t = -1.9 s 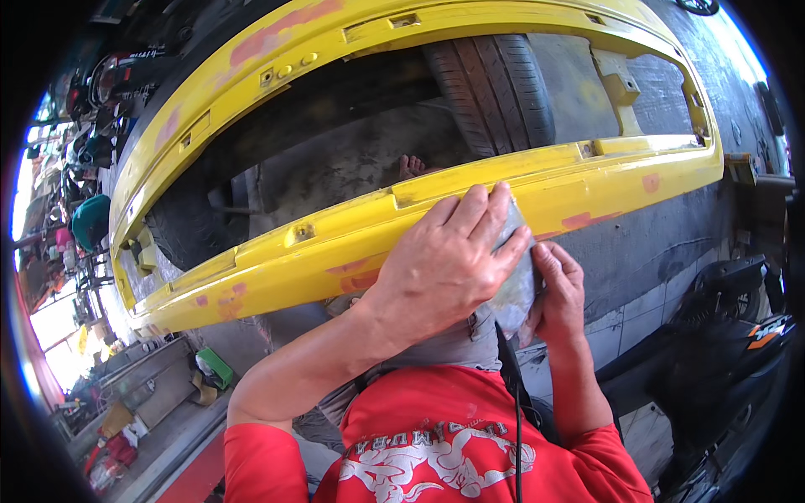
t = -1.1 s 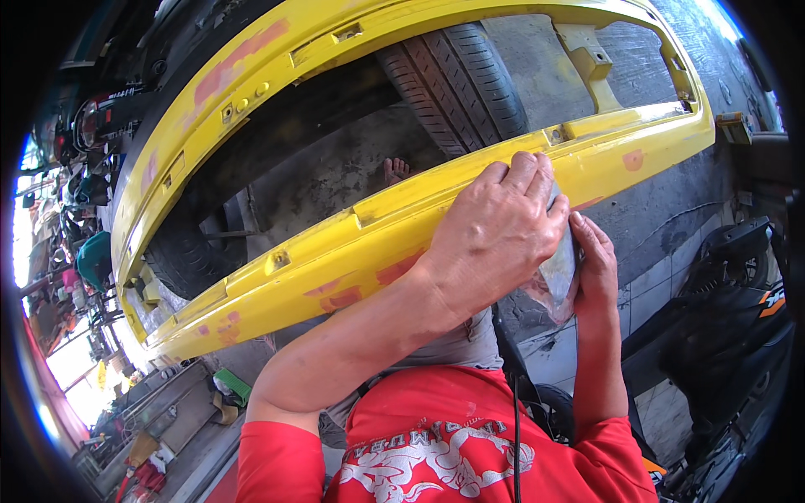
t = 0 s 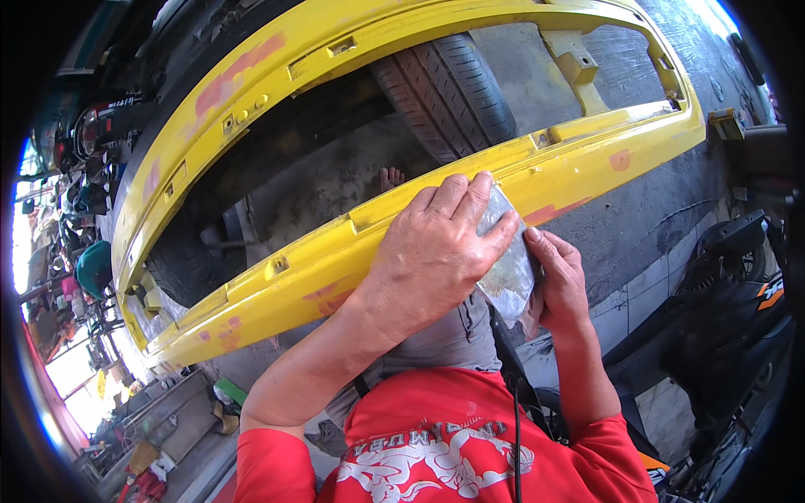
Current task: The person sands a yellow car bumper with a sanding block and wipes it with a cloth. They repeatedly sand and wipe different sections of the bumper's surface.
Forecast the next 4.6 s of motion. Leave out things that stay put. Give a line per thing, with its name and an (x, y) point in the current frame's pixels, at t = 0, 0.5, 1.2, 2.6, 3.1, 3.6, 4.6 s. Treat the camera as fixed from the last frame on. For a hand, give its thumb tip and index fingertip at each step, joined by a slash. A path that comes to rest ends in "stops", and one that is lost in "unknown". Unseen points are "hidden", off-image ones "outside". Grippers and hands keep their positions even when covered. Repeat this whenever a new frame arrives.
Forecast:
flat rectangular sanding block: (503, 258) (376, 194) (199, 350) (443, 281) (519, 241) (526, 237) (572, 218)
crumpled whitish cloth: (532, 314) (634, 186) (498, 186) (642, 127) (636, 131) stops
left hand: (481, 243)/(511, 211) (352, 207)/(367, 139) (202, 326)/(201, 289) (414, 265)/(460, 246) (499, 224)/(528, 210) (495, 223)/(541, 210) (533, 191)/(576, 187)
right hand: (531, 232)/(513, 238) (639, 173)/(636, 165) (494, 210)/(475, 175) (621, 138)/(636, 112) (612, 152)/(630, 107) (606, 153)/(629, 107) (611, 147)/(629, 110)

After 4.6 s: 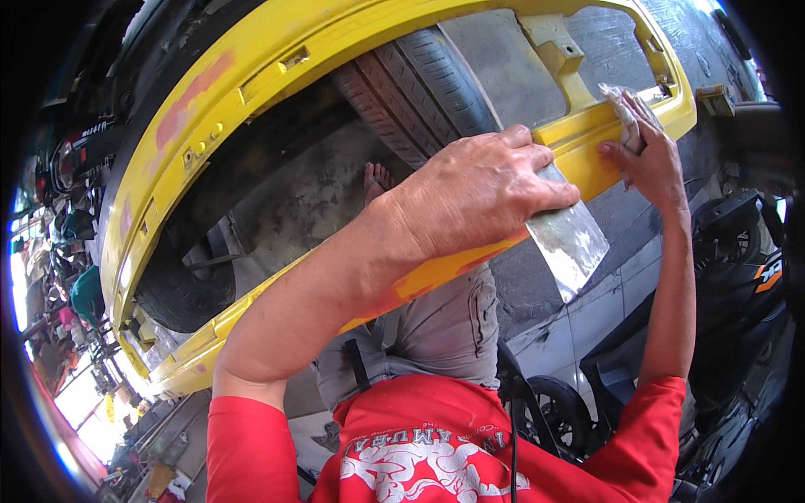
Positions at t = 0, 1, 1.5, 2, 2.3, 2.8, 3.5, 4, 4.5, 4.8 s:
flat rectangular sanding block: (560, 231) (584, 218) (576, 219) (561, 231) (605, 198) (528, 195) (360, 321) (524, 255) (573, 207) (562, 209)
crumpled whitish cloth: (626, 122) (658, 112) (656, 111) (657, 109) (655, 111) (655, 110) (582, 155) (660, 117) (658, 115) (654, 114)
left hand: (516, 203)/(563, 196) (549, 189)/(591, 184) (550, 187)/(586, 183) (534, 205)/(569, 193) (581, 168)/(609, 164) (483, 174)/(553, 149) (359, 305)/(396, 250) (496, 239)/(539, 220) (546, 184)/(577, 170) (540, 182)/(570, 170)
right hand: (600, 142)/(619, 99) (650, 111)/(654, 114) (649, 110)/(653, 110) (649, 106)/(651, 106) (646, 111)/(650, 104) (646, 110)/(650, 98) (575, 175)/(568, 142) (653, 110)/(655, 102) (650, 111)/(653, 98) (647, 111)/(650, 98)

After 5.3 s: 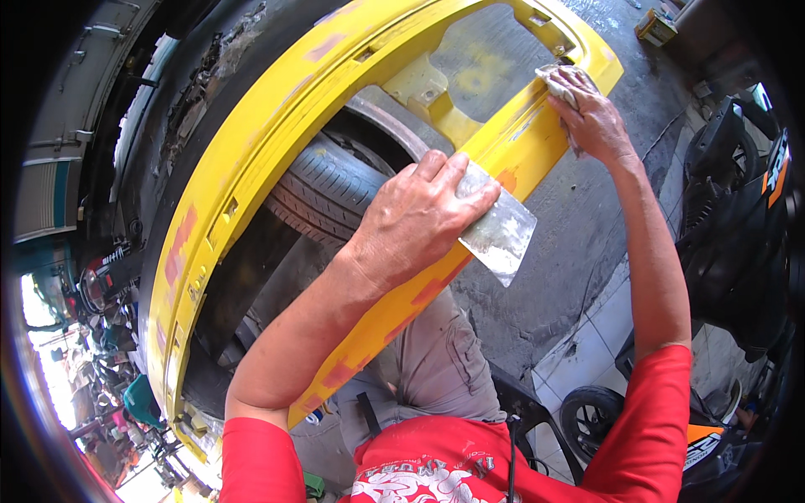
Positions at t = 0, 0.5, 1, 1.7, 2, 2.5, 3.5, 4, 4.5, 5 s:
flat rectangular sanding block: (494, 226) (425, 241) (290, 360) (265, 393) (267, 398) (267, 374) (317, 366) (316, 312) (361, 241) (355, 249)
crumpled whitish cloth: (561, 92) (547, 96) (361, 340) (457, 189) (404, 265) (373, 276) (401, 214) (458, 179) (443, 198) (459, 163)
left hand: (466, 207)/(496, 183) (384, 250)/(423, 210) (298, 364)/(275, 307) (276, 397)/(284, 366) (273, 412)/(286, 377) (274, 390)/(285, 347) (332, 381)/(322, 343) (336, 315)/(333, 286) (359, 286)/(359, 251) (366, 291)/(362, 239)
right hand: (551, 100)/(550, 77) (533, 113)/(538, 93) (322, 384)/(299, 364) (445, 201)/(444, 186) (341, 285)/(352, 264) (328, 311)/(316, 281) (336, 231)/(351, 206) (392, 194)/(426, 157) (374, 197)/(387, 178) (393, 163)/(414, 138)

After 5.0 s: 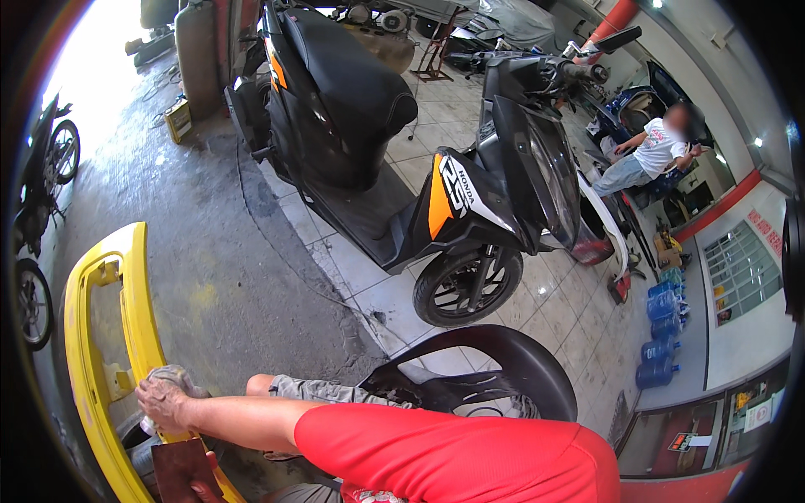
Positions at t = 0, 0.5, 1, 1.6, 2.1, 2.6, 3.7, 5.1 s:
flat rectangular sanding block: (181, 472) (177, 470) (178, 470) (188, 466) (222, 442) (256, 472) outside outside
crumpled whitish cloth: (170, 384) (173, 393) (196, 433) (389, 317) (399, 323) (392, 328) (341, 339) (373, 330)
left hand: (214, 481)/(176, 465) (206, 473)/(170, 458) (203, 468)/(170, 453) (204, 472)/(176, 451) (228, 443)/(210, 414) (274, 470)/(265, 444) outside outside
right hand: (159, 424)/(148, 403) (159, 427)/(152, 414) (186, 489)/(187, 487) (383, 333)/(376, 317) (395, 335)/(385, 322) (396, 339)/(383, 323) (349, 345)/(349, 330) (380, 339)/(385, 327)

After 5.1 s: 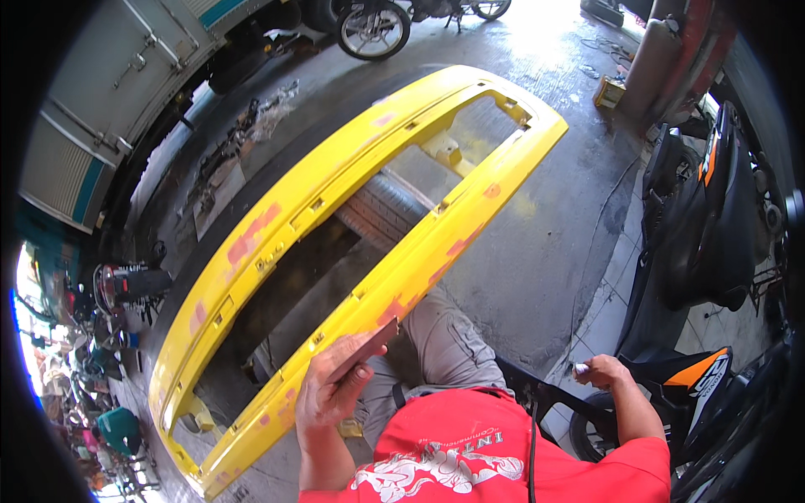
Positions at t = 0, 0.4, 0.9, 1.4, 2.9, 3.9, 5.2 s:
flat rectangular sanding block: (364, 351) (366, 367) (414, 320) (544, 335) (590, 371) (589, 382) (526, 390)
crumpled whitish cloth: (581, 370) (578, 353) (600, 366) (592, 351) (583, 351) stops
left hand: (372, 370)/(379, 338) (373, 381)/(383, 351) (416, 333)/(424, 308) (543, 340)/(553, 320) (590, 380)/(605, 368) (591, 397)/(610, 373) (547, 408)/(563, 349)
right hand: (577, 379)/(584, 378) (572, 358)/(580, 357) (591, 369)/(597, 362) (585, 358)/(591, 355) (582, 367)/(582, 360) stops

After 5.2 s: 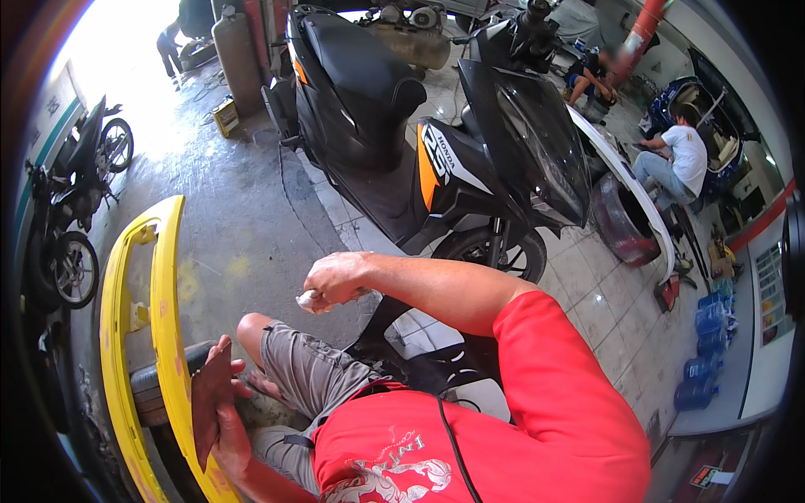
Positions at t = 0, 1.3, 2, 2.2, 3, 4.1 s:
flat rectangular sanding block: (210, 402) outside (207, 437) (202, 428) (187, 387) (178, 351)
crumpled whitish cloth: (309, 299) (205, 453) (167, 271) (170, 271) (167, 277) (256, 360)
left hand: (221, 399)/(219, 348) (222, 500)/(203, 485) (205, 449)/(190, 421) (198, 437)/(190, 415) (184, 400)/(175, 375) (171, 359)/(169, 338)
right hand: (327, 307)/(326, 305) (230, 473)/(207, 478) (164, 281)/(161, 274) (167, 281)/(164, 270) (163, 288)/(159, 277) (238, 327)/(235, 344)

